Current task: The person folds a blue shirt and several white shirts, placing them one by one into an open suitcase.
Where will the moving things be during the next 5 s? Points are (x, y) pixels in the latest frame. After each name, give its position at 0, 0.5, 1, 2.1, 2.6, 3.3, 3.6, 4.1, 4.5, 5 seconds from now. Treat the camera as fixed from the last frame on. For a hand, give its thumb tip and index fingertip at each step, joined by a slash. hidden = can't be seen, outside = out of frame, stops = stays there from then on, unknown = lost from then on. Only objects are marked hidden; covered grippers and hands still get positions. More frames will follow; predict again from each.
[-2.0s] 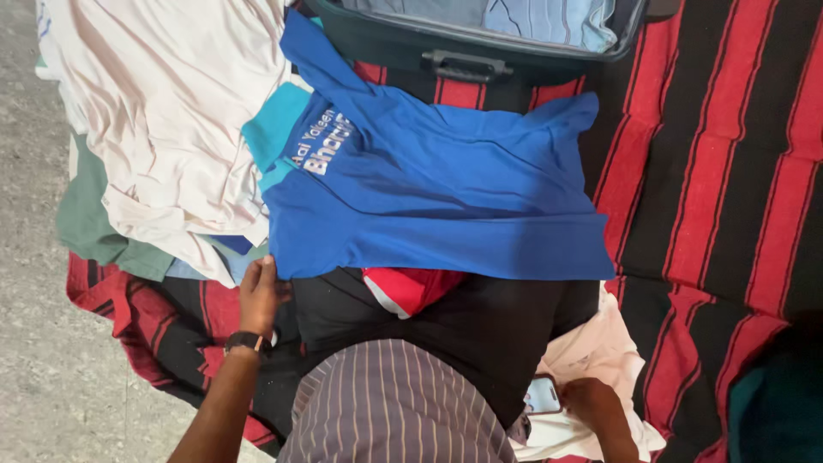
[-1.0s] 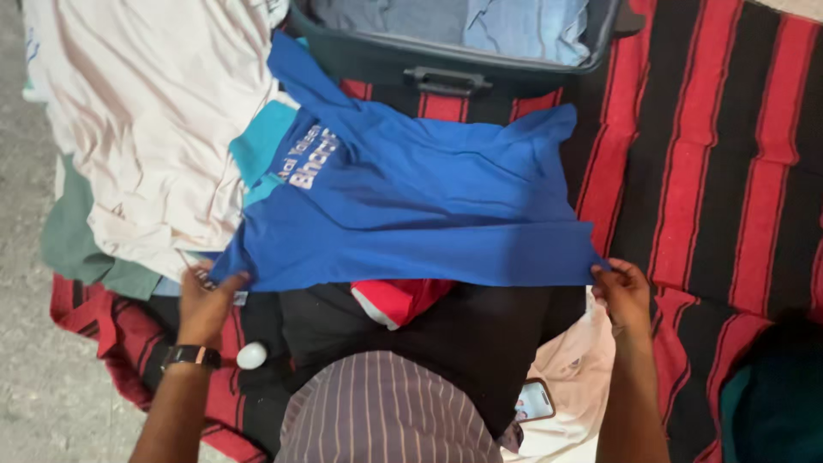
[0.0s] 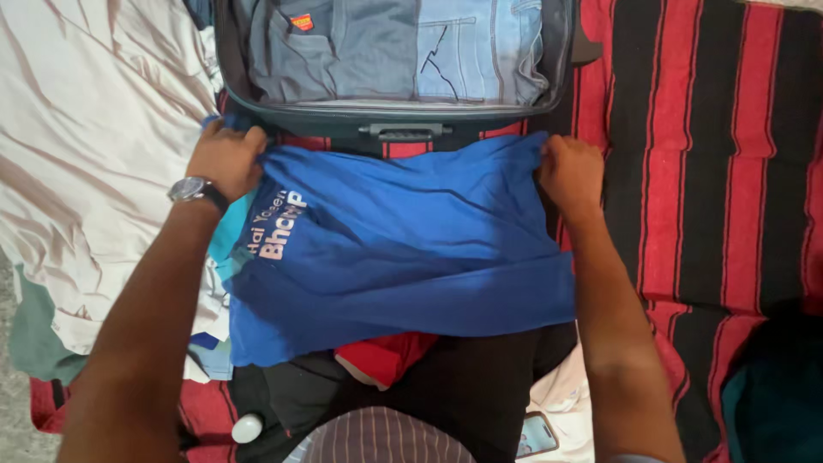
blue polo shirt with turquoise collar: (399, 244) (396, 246) (400, 239) (400, 250) (395, 239) (393, 240) (335, 252) (324, 244) (335, 244) (315, 242)
left hand: (255, 165)/(259, 146) (225, 189)/(244, 153) (263, 179)/(264, 140) (238, 287)/(255, 254) (434, 294)/(440, 247) (441, 236)/(430, 207) (363, 192)/(407, 190) (352, 173)/(407, 167) (365, 152)/(381, 160) (217, 222)/(184, 203)
right hand: (547, 158)/(545, 152) (531, 156)/(525, 138) (565, 136)/(571, 129) (589, 227)/(581, 222) (562, 196)/(557, 221) (576, 198)/(582, 196) (408, 260)/(416, 234) (386, 336)/(405, 266) (364, 325)/(374, 273) (344, 319)/(343, 307)

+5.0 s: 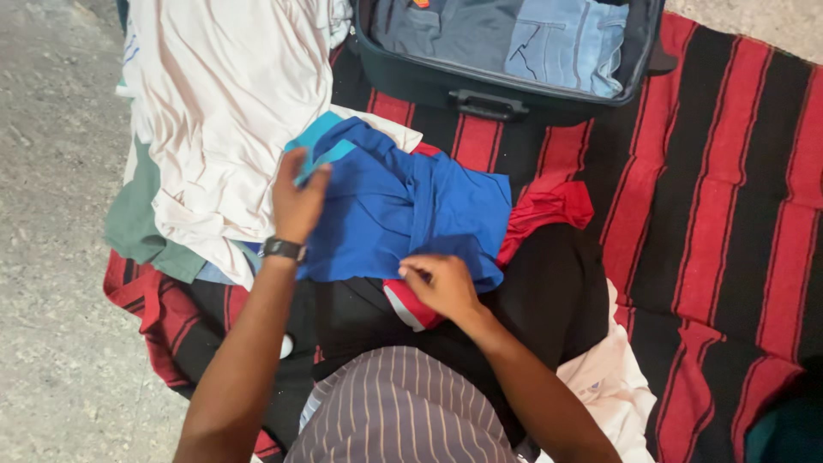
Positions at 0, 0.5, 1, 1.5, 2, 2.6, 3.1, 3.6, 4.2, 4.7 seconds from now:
blue polo shirt with turquoise collar: (392, 206) (383, 209) (402, 215) (438, 225) (522, 225) (507, 219) (544, 219) (503, 269) (481, 267) (521, 297)
left hand: (327, 167)/(306, 150) (294, 222)/(306, 220) (284, 186)/(308, 206) (367, 130)/(363, 125) (476, 166)/(462, 150) (433, 173)/(426, 165) (428, 155)/(443, 150) (430, 231)/(429, 209) (385, 201)/(378, 210) (435, 238)/(424, 222)
right hand: (405, 267)/(405, 258) (306, 300)/(278, 236) (334, 246)/(319, 217) (370, 258)/(361, 235) (488, 289)/(475, 283) (480, 259)/(479, 261) (538, 256)/(524, 226) (525, 243)/(495, 225) (515, 236)/(509, 217) (518, 280)/(479, 252)

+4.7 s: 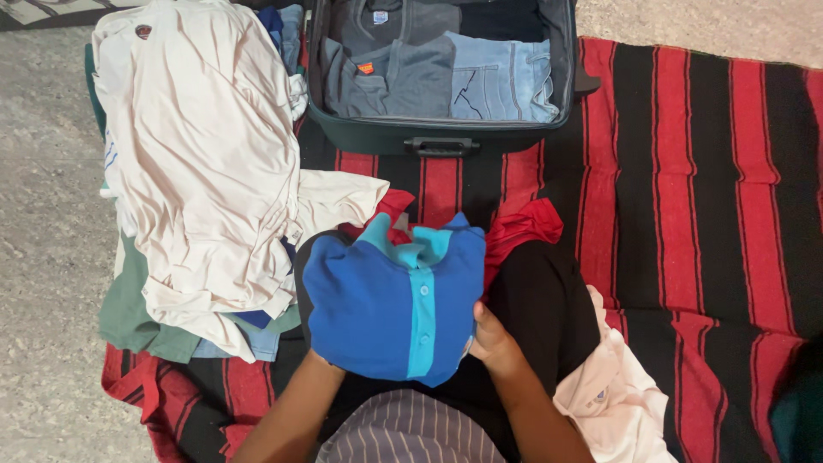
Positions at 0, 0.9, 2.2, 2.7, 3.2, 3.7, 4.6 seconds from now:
blue polo shirt with turquoise collar: (396, 302) outside (410, 15) (414, 45) (367, 54) stops
white zip-up jacket: (203, 161) (203, 161) (203, 161) (203, 161) (203, 161) (213, 169) (307, 246)
left hand: (388, 277)/(375, 264) (372, 107)/(366, 88) (408, 99)/(385, 69) (407, 107)/(387, 77) (425, 218)/(407, 175) (284, 277)/(253, 247) (451, 304)/(457, 295)
right hand: (477, 303)/(439, 284) (514, 126)/(569, 78) (422, 98)/(443, 65) (450, 188)/(439, 169) (442, 191)/(441, 170) (440, 214)/(443, 165) (442, 281)/(444, 229)

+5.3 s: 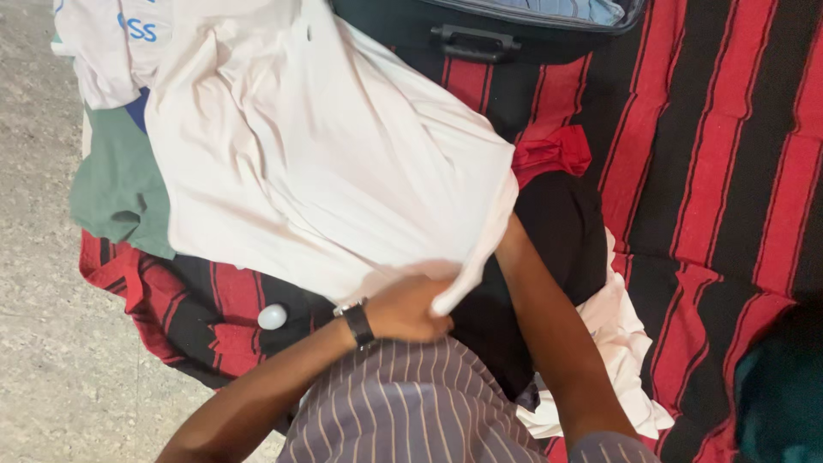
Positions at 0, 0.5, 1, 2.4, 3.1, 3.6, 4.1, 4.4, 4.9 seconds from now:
white zip-up jacket: (328, 161) (369, 180) (325, 183) (352, 199) (350, 205) (392, 217) (406, 176) (462, 218) (487, 143)
left hand: (446, 322)/(467, 291) (488, 350)/(456, 337) (391, 133)/(360, 110) (463, 209)/(464, 179) (409, 213)/(442, 175) (337, 163)/(337, 140) (159, 31)/outside (261, 183)/(274, 150) outside
right hand: (473, 168)/(459, 165) (522, 172)/(505, 176) (426, 288)/(425, 294) (564, 209)/(563, 186) (419, 301)/(400, 283) (547, 330)/(564, 286) (808, 270)/(815, 263) outside outside

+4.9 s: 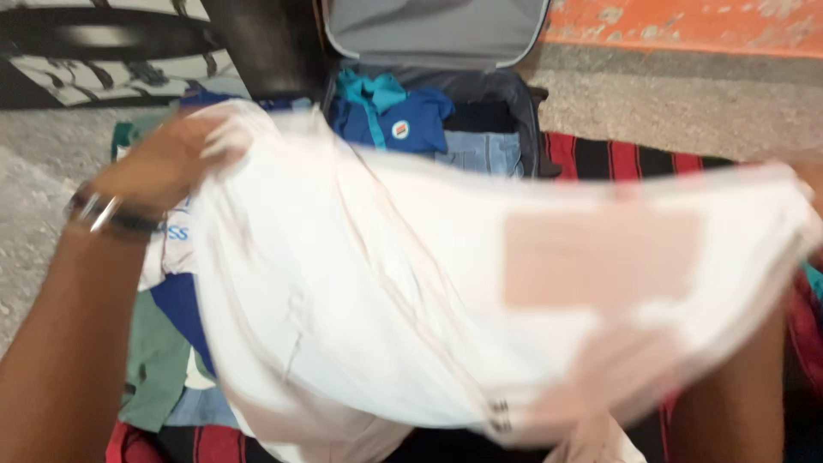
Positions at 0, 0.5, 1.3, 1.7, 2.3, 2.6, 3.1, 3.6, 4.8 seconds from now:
white zip-up jacket: (437, 283) (423, 178) (419, 203) (411, 197) (390, 249) (404, 288) (406, 296) (391, 300) (418, 299)
left hand: (227, 194)/(243, 175) (326, 246)/(298, 228) (281, 273)/(283, 287) (252, 274)/(265, 262) (185, 312)/(207, 292) (173, 398)/(174, 379) (158, 430)/(141, 411) (154, 410)/(133, 377) (383, 420)/(377, 416)
right hand: (665, 100)/(752, 52) (522, 254)/(553, 233) (523, 279)/(532, 286) (576, 282)/(562, 270) (652, 363)/(635, 353) (641, 421)/(629, 410) (672, 452)/(674, 436) (708, 459)/(741, 439) (461, 414)/(482, 389)

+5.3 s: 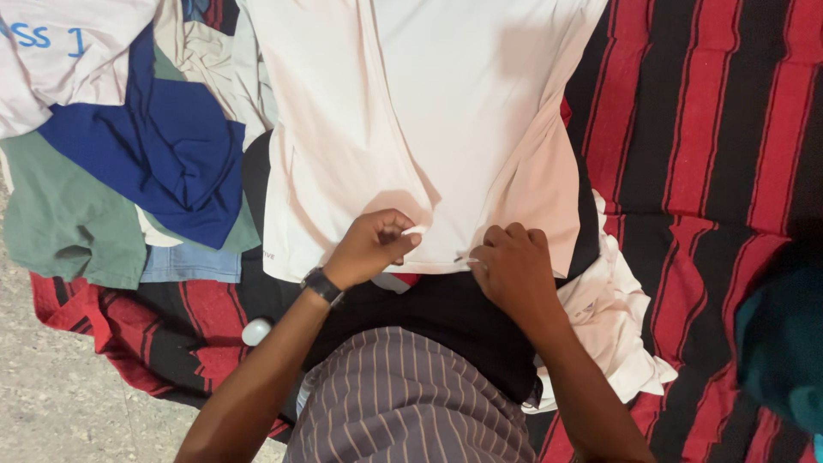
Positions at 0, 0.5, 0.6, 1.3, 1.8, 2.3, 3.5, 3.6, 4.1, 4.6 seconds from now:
white zip-up jacket: (422, 122) (420, 118) (419, 116) (404, 118) (404, 129) (402, 137) stops
left hand: (417, 236)/(414, 237) (395, 202)/(398, 217) (395, 204)/(399, 216) (402, 213)/(409, 218) (405, 220)/(407, 220) (404, 219)/(396, 216) (411, 222)/(415, 213) (412, 221)/(417, 214) (413, 223)/(410, 202) (412, 225)/(406, 201)
right hand: (470, 265)/(476, 256) (442, 223)/(434, 213) (433, 225)/(424, 215) (421, 228)/(420, 222) (425, 231)/(431, 223) (423, 236)/(434, 227) (428, 232)/(441, 225) stops

